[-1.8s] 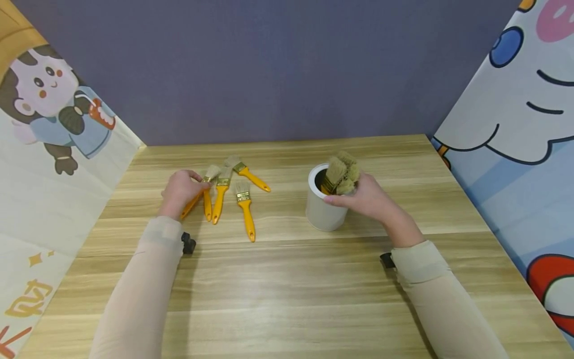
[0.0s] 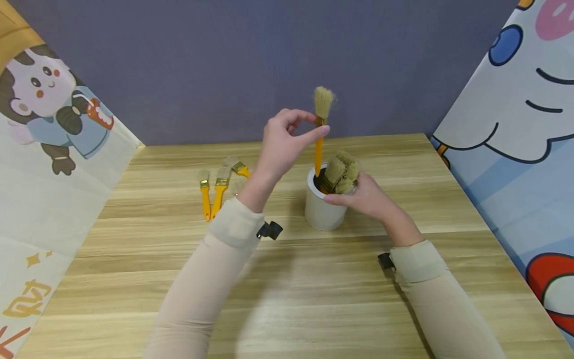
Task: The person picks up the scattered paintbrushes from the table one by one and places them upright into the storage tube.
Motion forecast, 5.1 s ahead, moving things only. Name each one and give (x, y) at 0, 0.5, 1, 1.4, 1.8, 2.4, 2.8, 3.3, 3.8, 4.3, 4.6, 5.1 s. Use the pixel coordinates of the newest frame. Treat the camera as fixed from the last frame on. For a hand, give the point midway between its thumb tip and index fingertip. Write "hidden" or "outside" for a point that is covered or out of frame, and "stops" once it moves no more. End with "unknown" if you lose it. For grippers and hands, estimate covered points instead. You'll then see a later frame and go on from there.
yellow-handled paintbrush: (320, 133) (320, 144) (323, 163) (322, 177) (324, 177) (322, 180) (322, 180) hidden hidden hidden hidden hidden
narrow yellow-handled paintbrush: (205, 194) (205, 194) (205, 194) (205, 194) (205, 194) (205, 194) (205, 194) (205, 194) (205, 194) (205, 194) (203, 194) (190, 188)
left hand: (326, 124) (325, 132) (324, 149) (327, 158) (328, 159) (329, 167) (327, 165) (285, 151) (222, 154) (202, 175) (202, 184) (189, 187)

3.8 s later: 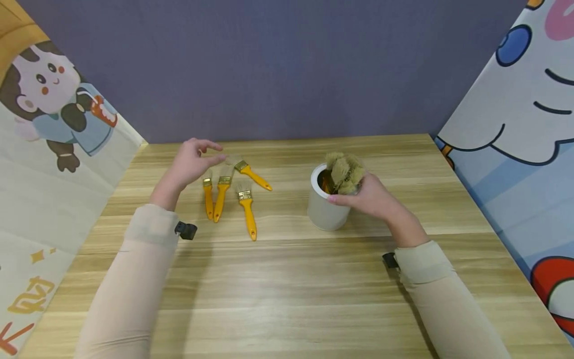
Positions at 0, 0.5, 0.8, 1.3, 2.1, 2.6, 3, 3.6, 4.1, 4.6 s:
narrow yellow-handled paintbrush: (208, 194) (208, 194) (209, 194) (195, 187) (196, 185) (194, 168) (216, 150) (277, 134) (321, 146) (342, 183)
left hand: (226, 153) (206, 173) (206, 183) (193, 186) (199, 180) (196, 151) (212, 136) (273, 117) (319, 125) (344, 165)

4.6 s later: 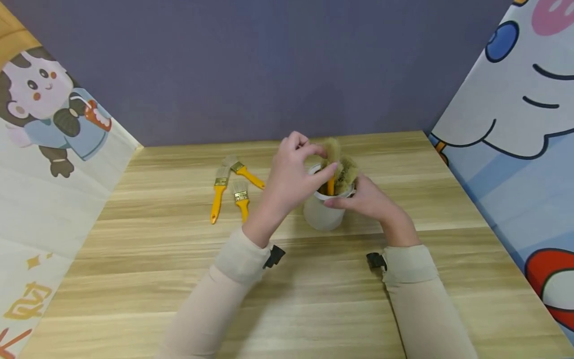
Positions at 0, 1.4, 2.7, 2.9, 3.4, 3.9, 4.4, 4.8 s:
yellow-handled paintbrush: (219, 192) (219, 192) (219, 192) (219, 193) (219, 193) (215, 187) (214, 168) (211, 161)
left hand: (336, 164) (334, 188) (217, 178) (221, 183) (223, 187) (220, 178) (218, 152) (214, 143)

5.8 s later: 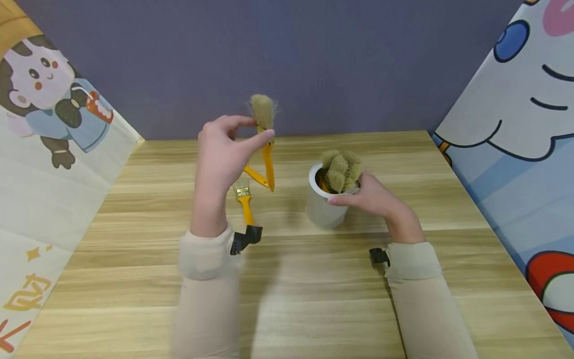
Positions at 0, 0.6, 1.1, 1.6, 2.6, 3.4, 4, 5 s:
yellow-handled paintbrush: (266, 144) (313, 143) (328, 160) (329, 181) (333, 184) (315, 160) (331, 180) (336, 187)
left hand: (268, 126) (317, 130) (331, 145) (332, 169) (331, 178) (317, 149) (333, 172) (338, 185)

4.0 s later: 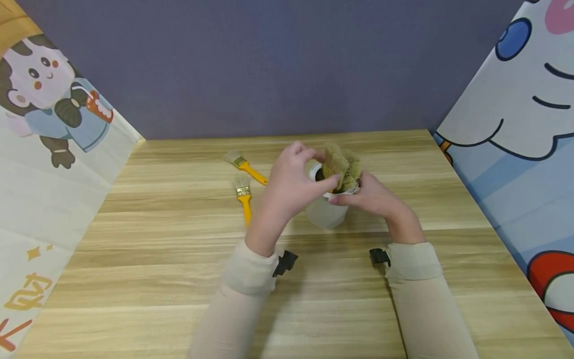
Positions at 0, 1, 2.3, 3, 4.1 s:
yellow-handled paintbrush: (246, 203) (246, 203) (246, 204) (218, 190) (220, 171)
left hand: (333, 171) (338, 185) (243, 187) (227, 189) (229, 164)

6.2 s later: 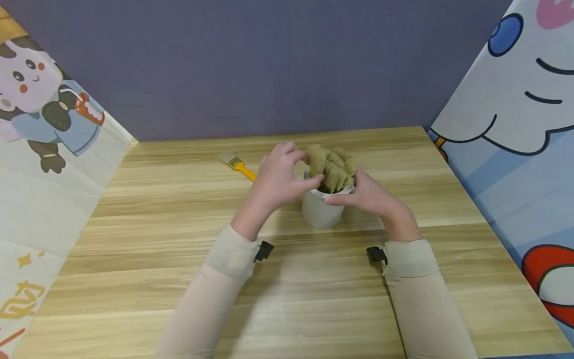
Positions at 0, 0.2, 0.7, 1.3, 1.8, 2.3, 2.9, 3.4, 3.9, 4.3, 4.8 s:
yellow-handled paintbrush: (243, 170) (243, 170) (243, 170) (243, 170) (243, 170) (243, 170) (243, 169) (236, 173) (230, 178) (218, 164) (253, 124)
left hand: (319, 174) (322, 176) (320, 170) (321, 176) (318, 171) (262, 149) (231, 162) (223, 173) (213, 179) (208, 159) (243, 113)

